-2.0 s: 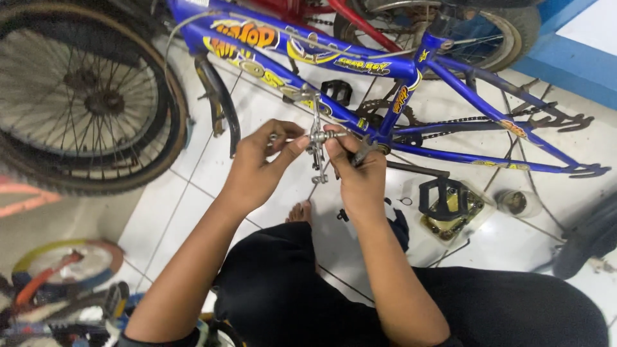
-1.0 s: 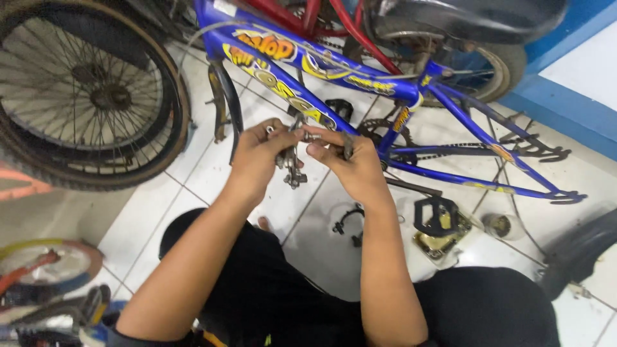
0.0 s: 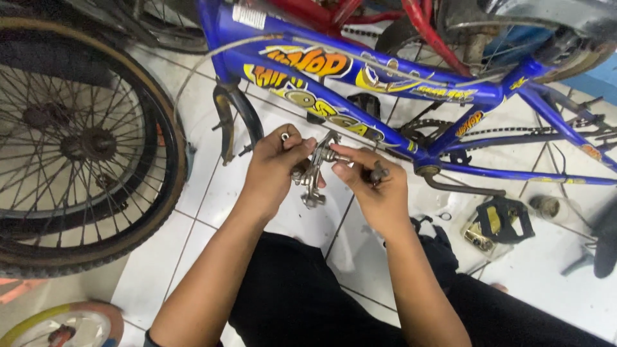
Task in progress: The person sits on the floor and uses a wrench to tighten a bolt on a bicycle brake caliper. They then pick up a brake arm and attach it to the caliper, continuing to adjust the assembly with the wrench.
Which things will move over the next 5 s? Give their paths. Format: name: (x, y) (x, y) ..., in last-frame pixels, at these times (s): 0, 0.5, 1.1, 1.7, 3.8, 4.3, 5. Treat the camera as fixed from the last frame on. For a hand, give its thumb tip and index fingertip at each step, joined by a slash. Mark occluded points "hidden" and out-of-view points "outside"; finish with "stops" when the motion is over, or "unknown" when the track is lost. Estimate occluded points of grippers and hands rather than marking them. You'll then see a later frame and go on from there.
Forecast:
silver brake caliper: (316, 164) (343, 172) (408, 190) (402, 167) hidden (277, 183) (280, 218)
open-end wrench: (378, 174) (398, 183) (447, 224) hidden (499, 269) (449, 231) (461, 187)
small silver nut: (285, 137) (315, 148) (390, 170) hidden hidden hidden hidden
dark blue cloth: (439, 249) (439, 249) (439, 249) (436, 252) (414, 208) stops
left hand: (320, 142)/(294, 151) (360, 163)/(325, 164) (415, 194)/(391, 190) (410, 169)/(396, 164) unknown
right hand: (332, 166)/(334, 149) (365, 184)/(364, 158) (443, 239)/(424, 219) (466, 281)/(428, 251) (477, 275)/(472, 274) (453, 238)/(448, 239) (460, 191)/(463, 193)

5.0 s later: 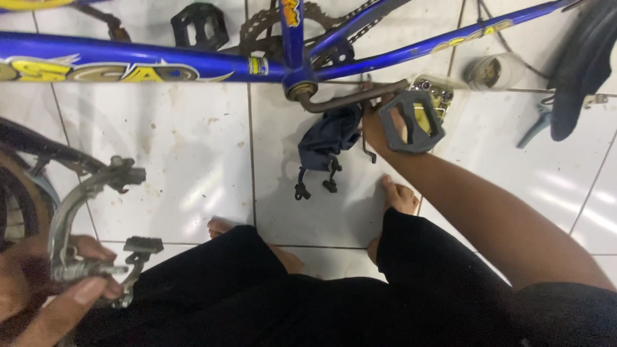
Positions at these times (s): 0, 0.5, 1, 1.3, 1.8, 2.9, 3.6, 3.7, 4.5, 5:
silver brake caliper: (82, 251) (106, 211) (81, 173) outside outside outside outside outside outside outside
open-end wrench: (367, 92) (356, 116) (210, 159) (96, 197) outside outside outside outside outside outside
small silver nut: hidden (9, 245) (19, 199) outside outside outside outside outside outside outside
left hand: (102, 276)/(112, 262) (125, 233)/(59, 281) (110, 183)/(45, 215) (10, 260)/outside outside outside outside outside outside outside
right hand: (366, 98)/(373, 98) (349, 116)/(363, 97) (190, 171)/(183, 137) (66, 242)/(70, 217) outside/(2, 335) outside outside outside outside outside

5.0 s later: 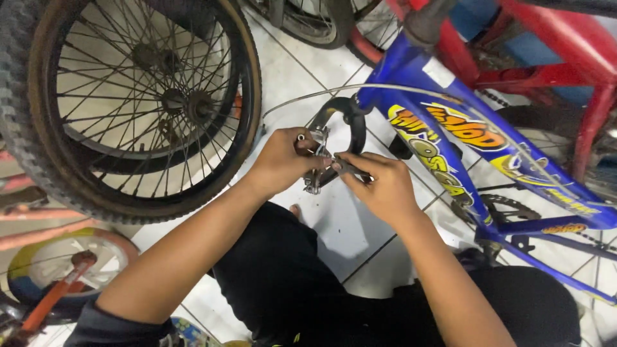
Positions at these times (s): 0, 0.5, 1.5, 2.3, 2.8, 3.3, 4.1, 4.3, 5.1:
silver brake caliper: (317, 159) (307, 150) (323, 139) (345, 150) (349, 176) (380, 211) (401, 217) (400, 218) (410, 204)
open-end wrench: (353, 171) (334, 158) (354, 144) (374, 164) (381, 195) (446, 251) (494, 324) (464, 307) (490, 316)
small silver nut: (301, 138) (287, 128) (293, 123) (320, 132) (332, 148) (374, 182) (409, 191) (409, 191) (416, 179)
dark blue cloth: (470, 258) (470, 258) (470, 258) (470, 258) (470, 258) (475, 268) (482, 281) (473, 274) (493, 281)
left hand: (326, 161)/(309, 156) (314, 145)/(298, 146) (321, 140)/(300, 144) (347, 152)/(320, 151) (365, 176)/(337, 169) (389, 221)/(370, 200) (393, 223)/(399, 208) (394, 222)/(399, 210) (403, 210)/(408, 195)
right hand: (344, 170)/(339, 157) (329, 159)/(323, 140) (328, 145)/(338, 134) (352, 159)/(359, 146) (361, 208)/(369, 166) (442, 259)/(439, 234) (465, 314)/(473, 303) (475, 313)/(478, 298) (484, 306)/(491, 303)

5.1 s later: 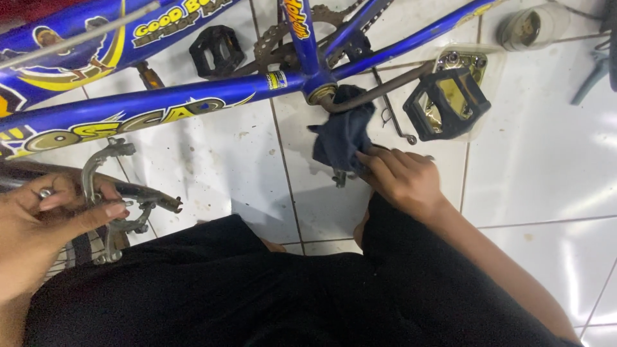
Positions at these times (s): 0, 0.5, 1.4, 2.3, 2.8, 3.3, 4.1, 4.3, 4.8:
silver brake caliper: (108, 202) (87, 223) (102, 217) outside outside outside outside outside outside
open-end wrench: (371, 171) (360, 117) (261, 200) (3, 282) outside outside outside outside outside
small silver nut: (44, 193) (18, 223) (34, 212) outside outside outside outside outside outside
dark blue cloth: (343, 133) (332, 105) (303, 134) hidden hidden hidden hidden hidden hidden
left hand: (118, 209)/(51, 219) (96, 233)/(33, 251) (115, 221)/(58, 244) outside outside outside outside outside outside
right hand: (357, 166)/(363, 156) (350, 112)/(360, 106) (262, 183)/(229, 165) (10, 279)/outside outside outside outside outside outside

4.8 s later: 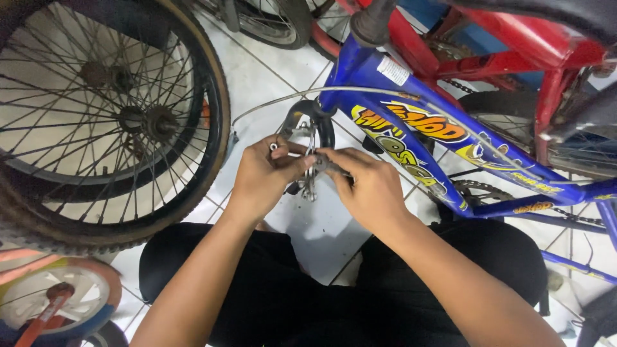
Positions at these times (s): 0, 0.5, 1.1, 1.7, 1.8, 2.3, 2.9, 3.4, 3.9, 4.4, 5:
silver brake caliper: (309, 159) (298, 151) (296, 146) (296, 139) (295, 133) (304, 131) (303, 133) (309, 140) (306, 140) (308, 140) (302, 139)
open-end wrench: (333, 167) (321, 145) (335, 140) (341, 159) (340, 156) (335, 161) (337, 143) (339, 133) (338, 133) (340, 137) (338, 143)
small silver nut: (274, 147) (267, 140) (263, 133) (264, 129) (264, 129) (278, 123) (268, 122) (270, 124) (271, 121) (274, 125) (271, 126)
left hand: (316, 160)/(284, 164) (304, 148)/(280, 150) (306, 135)/(276, 142) (303, 130)/(272, 139) (304, 129)/(271, 138) (299, 131)/(286, 136) (300, 122)/(276, 131) (299, 121)/(278, 134) (300, 119)/(280, 132) (307, 120)/(285, 132) (308, 127)/(281, 136)
right hand: (328, 166)/(323, 150) (310, 150)/(308, 131) (323, 142)/(325, 124) (336, 166)/(337, 147) (336, 166)/(338, 146) (348, 173)/(336, 155) (349, 159)/(345, 133) (344, 143)/(342, 128) (326, 142)/(323, 130) (322, 142)/(342, 121) (331, 148)/(338, 135)

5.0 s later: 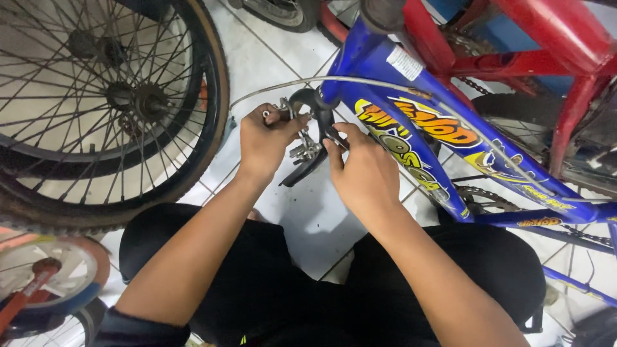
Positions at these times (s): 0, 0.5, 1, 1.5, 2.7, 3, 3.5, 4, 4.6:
silver brake caliper: (299, 130) (306, 131) (300, 130) (298, 130) (283, 149) (285, 144) (284, 141) (289, 138) (296, 132)
open-end wrench: (336, 138) (337, 144) (336, 142) (340, 134) (314, 142) (315, 142) (316, 138) (323, 130) (329, 127)
small silver nut: (266, 114) (275, 105) (268, 104) (269, 103) (262, 117) (257, 110) (253, 112) (247, 112) (254, 115)
left hand: (306, 117)/(276, 125) (320, 110)/(290, 116) (313, 111)/(285, 115) (311, 108)/(284, 114) (290, 131)/(274, 135) (295, 139)/(271, 129) (295, 137)/(267, 129) (286, 128)/(252, 122) (296, 120)/(258, 125)
right hand: (329, 142)/(338, 129) (337, 153)/(340, 138) (336, 149)/(340, 135) (337, 141)/(341, 124) (294, 145)/(298, 135) (295, 141)/(298, 130) (301, 132)/(302, 122) (310, 127)/(311, 116) (310, 121)/(310, 112)

